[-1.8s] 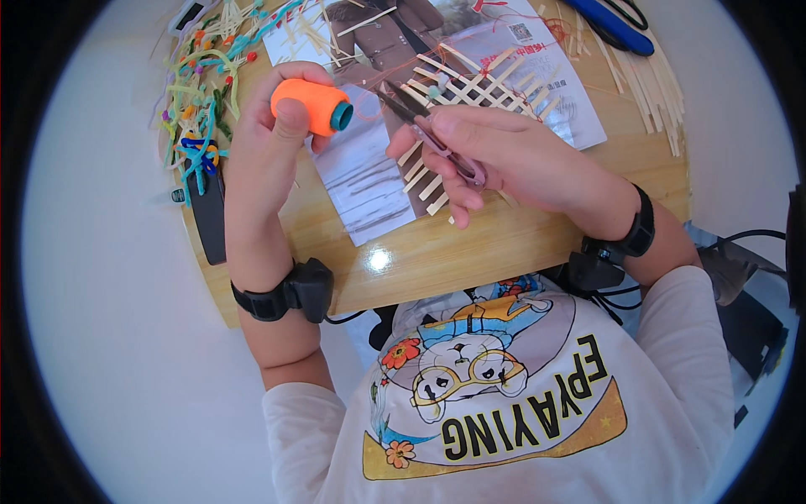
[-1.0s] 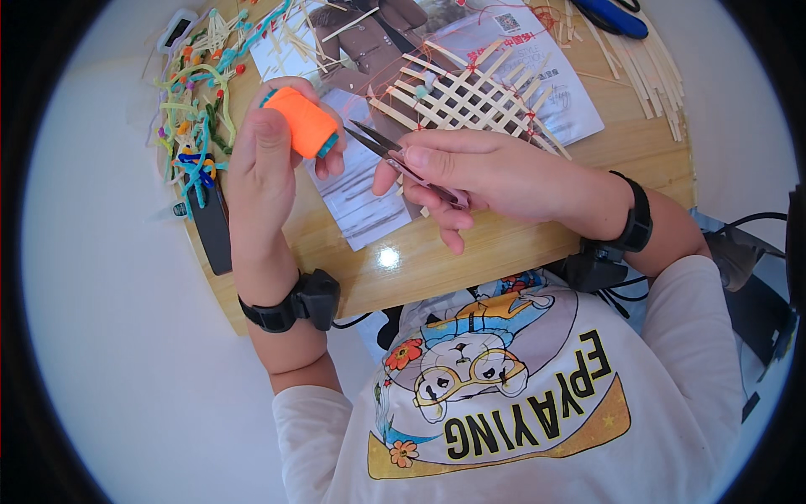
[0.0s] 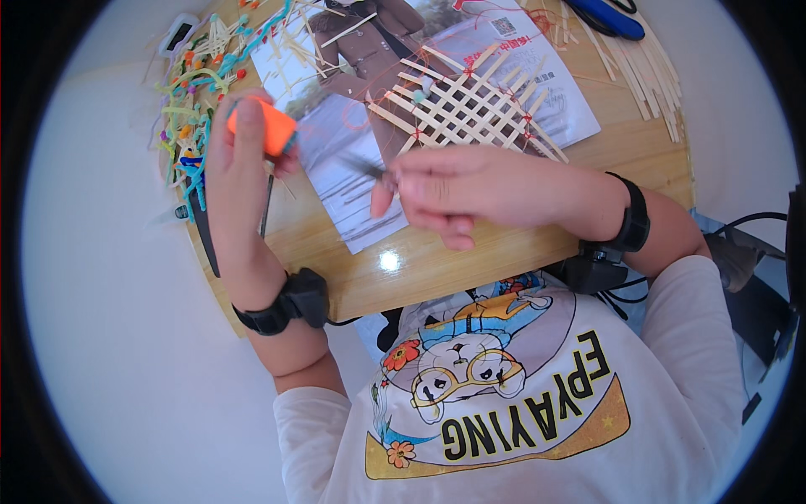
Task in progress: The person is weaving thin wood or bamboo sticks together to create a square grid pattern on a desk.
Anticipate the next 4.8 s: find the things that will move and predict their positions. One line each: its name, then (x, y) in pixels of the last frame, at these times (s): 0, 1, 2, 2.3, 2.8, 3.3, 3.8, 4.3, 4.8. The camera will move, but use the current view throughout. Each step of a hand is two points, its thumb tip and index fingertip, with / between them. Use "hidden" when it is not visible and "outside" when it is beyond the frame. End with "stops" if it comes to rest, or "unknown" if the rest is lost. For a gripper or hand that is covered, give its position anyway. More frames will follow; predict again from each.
orange thread spool: (267, 127) (247, 115) stops
pink thread snips: (384, 176) outside (542, 4) hidden hidden hidden (557, 12) stops
length of orange thread: (354, 115) (354, 115) (389, 102) (390, 92) (389, 75) (389, 64) (393, 69) (381, 66) (394, 2)
left hand: (258, 98)/(275, 105) (269, 108)/(235, 91) (392, 115)/(377, 104) (385, 104)/(379, 98) (365, 98)/(358, 89) (349, 87)/(355, 85) (350, 87)/(363, 83) (337, 88)/(350, 82) (248, 97)/(252, 92)
right hand: (399, 193)/(385, 223) (552, 4)/outside (540, 2)/outside outside outside (531, 3)/outside (429, 68)/(405, 38) (417, 53)/(408, 38) outside

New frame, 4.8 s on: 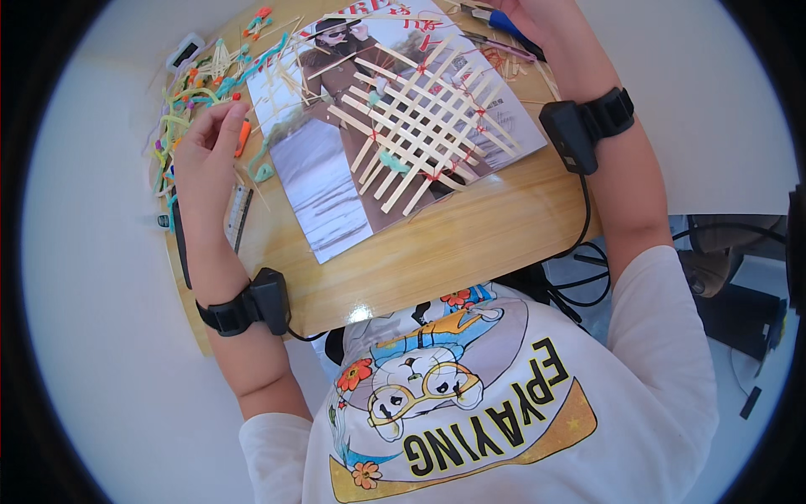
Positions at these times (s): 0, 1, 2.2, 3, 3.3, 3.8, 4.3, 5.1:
length of orange thread: (359, 35) (319, 50) (280, 19) outside outside (341, 13) (263, 2) (322, 38)
left hand: (239, 108)/(242, 107) (288, 49)/(310, 58) (133, 26)/outside (117, 76)/(138, 60) (148, 42)/(170, 31) (342, 14)/(360, 7) (154, 27)/(179, 20) (290, 19)/outside
right hand: outside (421, 184)/(371, 127) (316, 28)/(308, 52) outside outside outside outside/(362, 4) (332, 2)/(335, 25)

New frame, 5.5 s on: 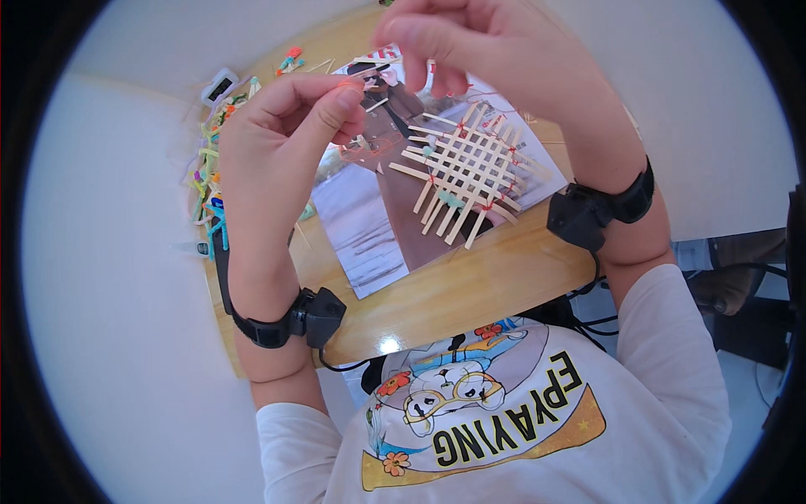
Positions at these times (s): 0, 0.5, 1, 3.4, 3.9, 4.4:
length of orange thread: (368, 78) (361, 69) (368, 79) (473, 127) (499, 117) (440, 75)
left hand: (352, 91)/(352, 85) (349, 85)/(340, 69) (356, 94)/(352, 104) (288, 132)/(299, 146) (316, 125)/(327, 143) (229, 132)/(237, 107)
right hand: (393, 32)/(388, 55) (373, 54)/(370, 70) (378, 49)/(374, 78) unknown

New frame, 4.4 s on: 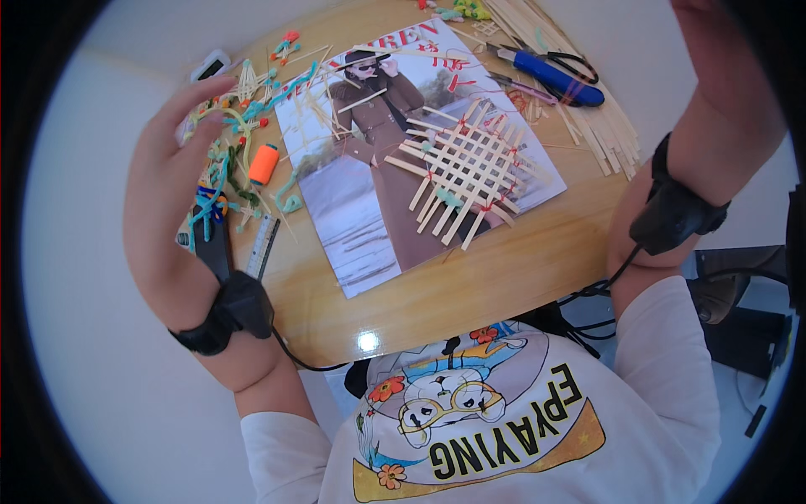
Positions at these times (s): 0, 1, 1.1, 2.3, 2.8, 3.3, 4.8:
length of orange thread: (460, 66) (427, 75) (424, 80) (389, 146) (335, 108) (321, 96) (303, 165)
left hand: (218, 113)/(228, 87) (303, 75)/(326, 72) (294, 77)/(316, 74) (193, 107)/(220, 133) (169, 51)/(184, 59) (139, 65)/(157, 47) (158, 50)/(182, 38)

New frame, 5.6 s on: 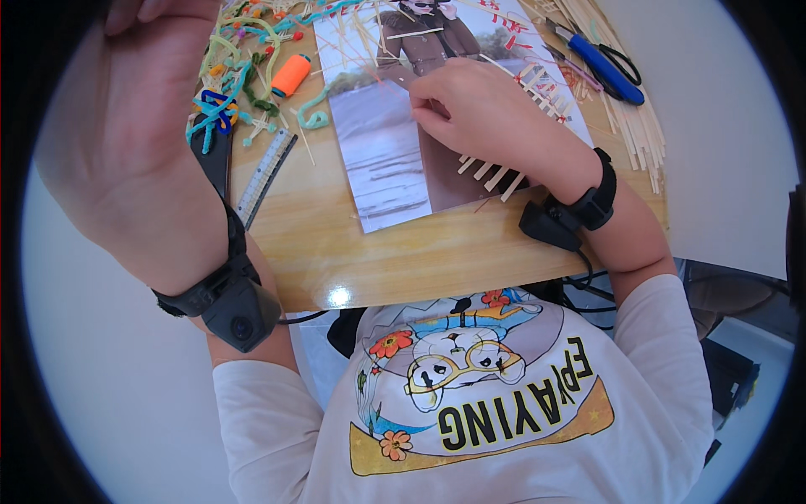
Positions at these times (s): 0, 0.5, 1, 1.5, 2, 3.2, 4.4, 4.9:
length of orange thread: (402, 83) (413, 48) (393, 117) (407, 75) (470, 111) (471, 113) (480, 109) (474, 118)
right hand: (424, 111)/(430, 107) (434, 64)/(427, 57) (400, 114)/(392, 127) (498, 97)/(473, 118) (477, 126)/(473, 141) (480, 126)/(466, 144) (493, 102)/(482, 131) (486, 105)/(473, 134)

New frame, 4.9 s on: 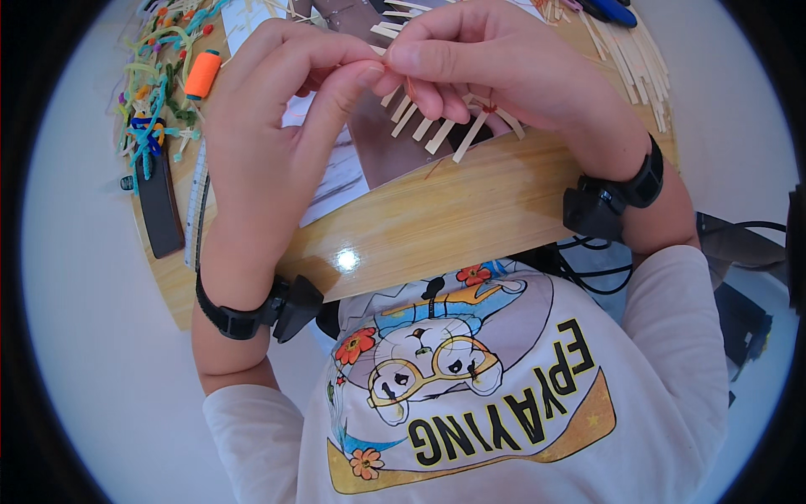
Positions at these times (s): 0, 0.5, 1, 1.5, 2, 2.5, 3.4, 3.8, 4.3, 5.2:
length of orange thread: (388, 66) (379, 52) (391, 56) (386, 56) (389, 56) (395, 58) (400, 76) (389, 61) (403, 32) (400, 66)
left hand: (361, 72)/(361, 59) (358, 56)/(348, 53) (362, 63)/(352, 54) (360, 60)/(350, 52) (359, 62)/(349, 53) (361, 63)/(351, 54) (374, 83)/(374, 66) (374, 80)/(369, 59) (326, 54)/(331, 5) (392, 90)/(399, 59)
right hand: (397, 45)/(390, 87) (429, 7)/(420, 7) (418, 41)/(417, 60) (421, 17)/(415, 42) (421, 50)/(416, 63) (428, 52)/(420, 62) (411, 66)/(404, 70) (397, 45)/(386, 71) (422, 6)/(394, 36) (410, 24)/(386, 61)

